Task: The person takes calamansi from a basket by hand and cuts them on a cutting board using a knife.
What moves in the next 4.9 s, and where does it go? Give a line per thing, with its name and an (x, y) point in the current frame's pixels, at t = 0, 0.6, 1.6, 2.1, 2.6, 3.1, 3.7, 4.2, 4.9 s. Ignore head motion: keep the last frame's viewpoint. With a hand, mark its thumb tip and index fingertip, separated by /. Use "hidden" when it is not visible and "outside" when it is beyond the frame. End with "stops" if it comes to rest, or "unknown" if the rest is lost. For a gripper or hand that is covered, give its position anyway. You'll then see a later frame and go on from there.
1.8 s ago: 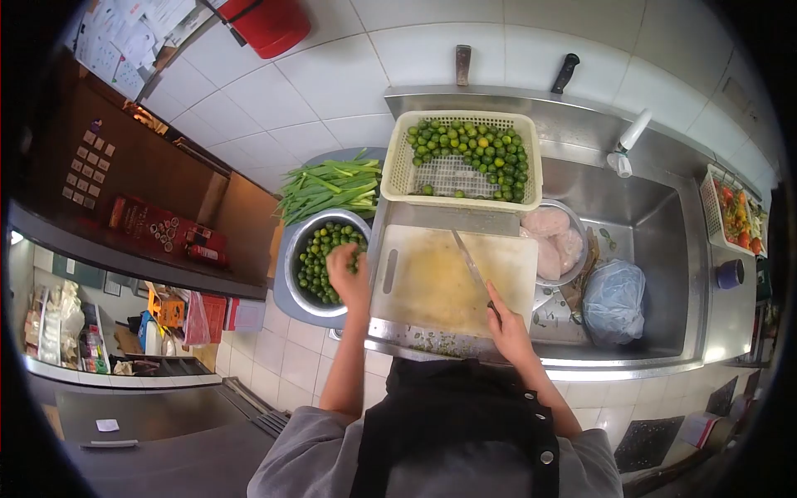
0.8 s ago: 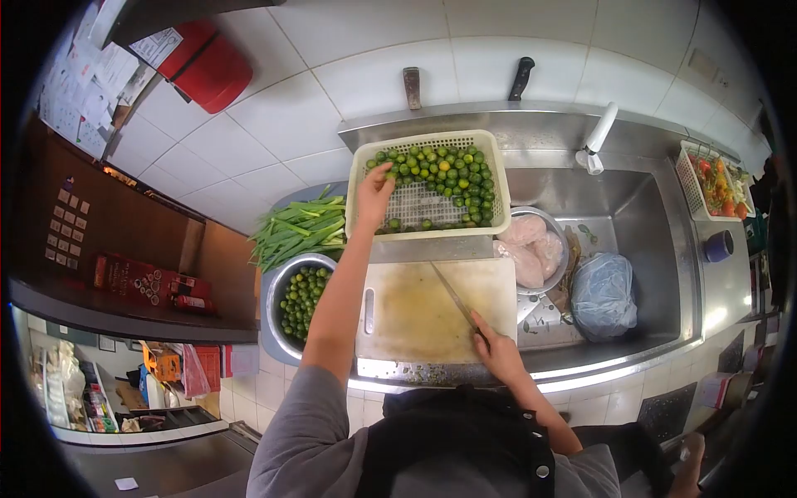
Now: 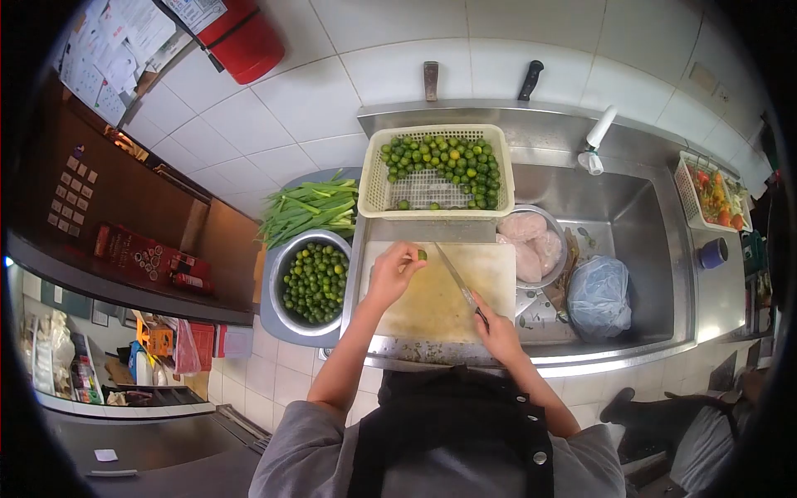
kitchen knife with dark handle: (461, 284) (461, 282) (452, 295) (443, 282) (436, 280) (460, 278) (474, 275) stops
green calamansi: (421, 255) (432, 271) (436, 284) (437, 282) (439, 283) (382, 287) hidden hidden hidden
left hand: (422, 259)/(417, 251) (434, 276)/(427, 268) (435, 288)/(434, 278) (434, 285)/(432, 276) (434, 286)/(432, 278) (385, 276)/(385, 263) (390, 181)/(388, 173) (399, 177)/(403, 168) (419, 191)/(424, 177)
right hand: (477, 315)/(477, 288) (477, 315)/(478, 288) (470, 329)/(469, 300) (462, 315)/(461, 286) (456, 308)/(453, 281) (474, 310)/(475, 281) (488, 306)/(489, 278) stops

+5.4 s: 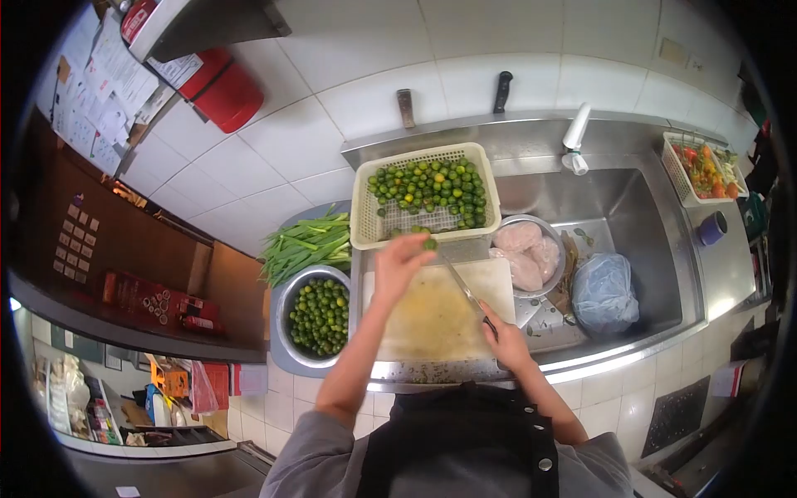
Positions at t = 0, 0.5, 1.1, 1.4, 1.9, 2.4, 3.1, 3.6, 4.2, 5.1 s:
kitchen knife with dark handle: (466, 291) (467, 297) (468, 297) (467, 296) (463, 303) (449, 315) (435, 304) (456, 295) (461, 295) (447, 312)
green calamansi: (430, 244) (405, 297) (407, 305) (410, 301) (421, 302) (434, 305) (435, 305) (342, 320) hidden hidden
green calamansi: hidden hidden hidden hidden hidden hidden hidden hidden (403, 203) (430, 311)
left hand: (429, 251)/(424, 235) (398, 300)/(402, 284) (410, 303)/(410, 293) (416, 308)/(403, 290) (423, 308)/(416, 294) (432, 309)/(430, 299) (431, 309)/(429, 299) (352, 307)/(341, 298) (400, 206)/(403, 194) (430, 316)/(427, 301)
right hand: (485, 325)/(484, 298) (483, 325)/(481, 300) (484, 325)/(483, 301) (484, 325)/(483, 300) (481, 334)/(478, 306) (469, 349)/(464, 320) (456, 333)/(451, 306) (478, 328)/(473, 300) (480, 324)/(476, 297) (468, 341)/(463, 313)

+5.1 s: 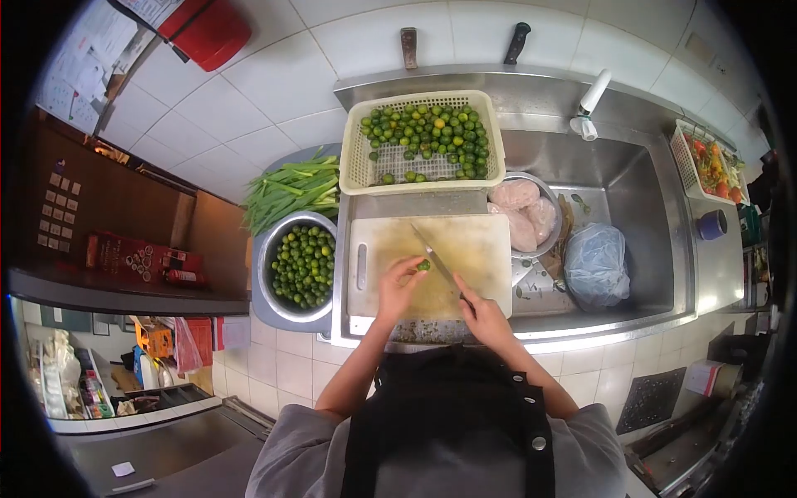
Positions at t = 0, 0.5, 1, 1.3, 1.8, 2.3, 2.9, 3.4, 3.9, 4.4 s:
kitchen knife with dark handle: (442, 268) (441, 277) (443, 281) (433, 269) (424, 258) (456, 255) (461, 251) (460, 257) (461, 258) (444, 271)
green calamansi: hidden hidden hidden hidden hidden hidden (414, 146) (401, 222) (412, 265) (423, 269)
left hand: (423, 270)/(420, 254) (426, 274)/(424, 262) (430, 273)/(423, 262) (429, 273)/(423, 262) (420, 271)/(414, 261) (362, 184)/(357, 173) (413, 153)/(416, 135) (404, 226)/(397, 212) (416, 268)/(406, 263) (427, 273)/(422, 263)
right hand: (463, 301)/(459, 271) (465, 317)/(460, 286) (466, 320)/(461, 287) (458, 309)/(454, 277) (450, 294)/(444, 263) (477, 287)/(473, 257) (478, 286)/(476, 255) (477, 286)/(475, 256) (478, 287)/(475, 256) (468, 306)/(463, 276)

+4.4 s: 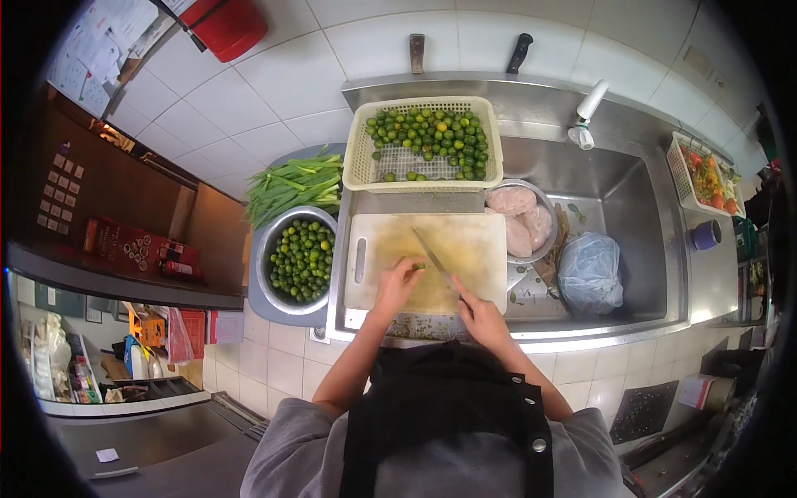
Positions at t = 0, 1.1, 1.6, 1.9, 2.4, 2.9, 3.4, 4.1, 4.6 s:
kitchen knife with dark handle: (440, 266) (437, 267) (425, 254) (470, 251) (468, 246) (470, 248) (469, 250) (438, 262) (428, 266)
green calamansi: hidden hidden hidden hidden hidden (428, 153) (401, 242) (403, 265) (414, 259)
left hand: (423, 269)/(419, 259) (424, 263)/(421, 252) (423, 264)/(419, 253) (335, 254)/(327, 245) (348, 170)/(345, 160) (426, 159)/(432, 148) (402, 247)/(392, 243) (405, 268)/(398, 260) (413, 264)/(410, 253)
right hand: (462, 302)/(458, 272) (459, 305)/(455, 274) (446, 289)/(441, 260) (483, 282)/(483, 252) (483, 280)/(483, 251) (483, 278)/(485, 250) (482, 281)/(482, 251) (457, 295)/(455, 266) (453, 303)/(448, 274)

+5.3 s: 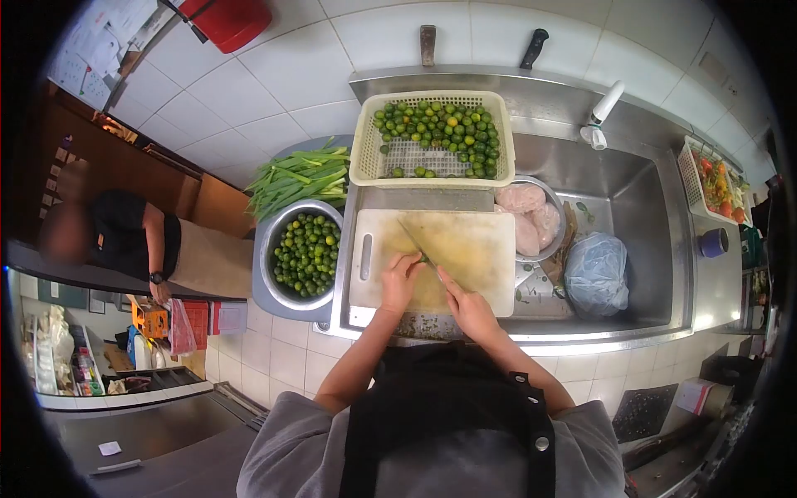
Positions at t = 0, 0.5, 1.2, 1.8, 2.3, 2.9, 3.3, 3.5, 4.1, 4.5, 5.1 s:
kitchen knife with dark handle: (427, 256) (445, 256) (472, 252) (472, 251) (455, 262) (454, 264) (453, 266) (445, 273) (441, 271) (429, 259) (464, 257)
green calamansi: (423, 258) (378, 254) hidden hidden hidden hidden hidden hidden hidden hidden hidden
green calamansi: hidden hidden (428, 143) (430, 173) (421, 253) (425, 265) (424, 267) (427, 263) (429, 262) (427, 263) hidden
left hand: (422, 261)/(418, 252) (380, 260)/(373, 251) (425, 145)/(428, 136) (422, 176)/(425, 165) (423, 257)/(417, 249) (427, 267)/(420, 260) (426, 269)/(421, 262) (428, 269)/(426, 257) (426, 268)/(424, 257) (425, 269)/(422, 258) (352, 203)/(345, 192)
right hand: (449, 294)/(444, 264) (463, 290)/(461, 257) (487, 286)/(488, 257) (486, 286)/(487, 256) (475, 296)/(474, 267) (472, 298)/(472, 269) (470, 301)/(470, 271) (465, 307)/(463, 278) (463, 311)/(460, 281) (450, 294)/(444, 264) (481, 293)/(482, 264)

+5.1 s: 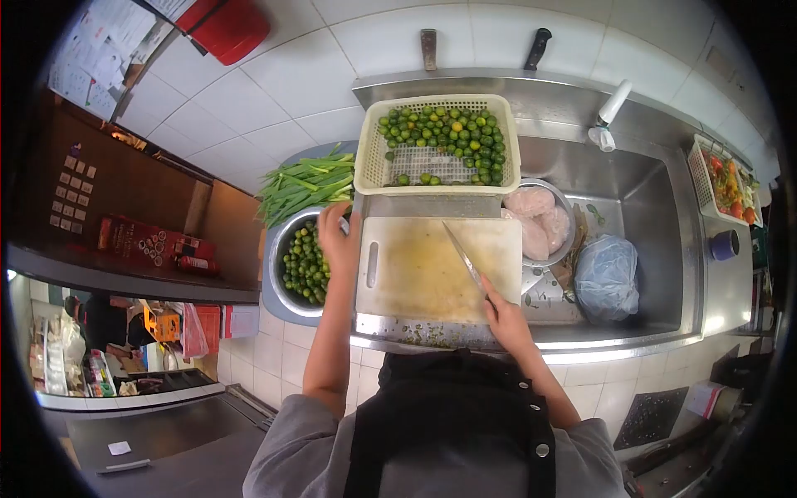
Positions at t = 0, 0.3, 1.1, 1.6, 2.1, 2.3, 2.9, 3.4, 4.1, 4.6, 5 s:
kitchen knife with dark handle: (470, 265) (470, 264) (470, 265) (471, 266) (459, 278) (452, 278) (446, 275) (439, 262) (438, 267) (468, 264) (467, 262)
green calamansi: hidden hidden (405, 226) (415, 253) (435, 271) (438, 268) (435, 268) (435, 267) (425, 265) hidden hidden
left hand: (356, 213)/(348, 202) (426, 170)/(431, 163) (406, 240)/(401, 214) (417, 261)/(406, 246) (437, 271)/(437, 261) (436, 271)/(435, 260) (434, 270)/(430, 262) (434, 271)/(432, 263) (425, 267)/(420, 260) (308, 251)/(293, 237) (401, 172)/(401, 163)
right hand: (486, 302)/(487, 272) (487, 300)/(487, 271) (486, 300)/(486, 271) (486, 301)/(487, 271) (476, 312)/(477, 282) (471, 320)/(469, 289) (467, 317)/(464, 285) (456, 299)/(453, 266) (459, 303)/(454, 271) (484, 298)/(483, 268) (483, 297)/(483, 266)

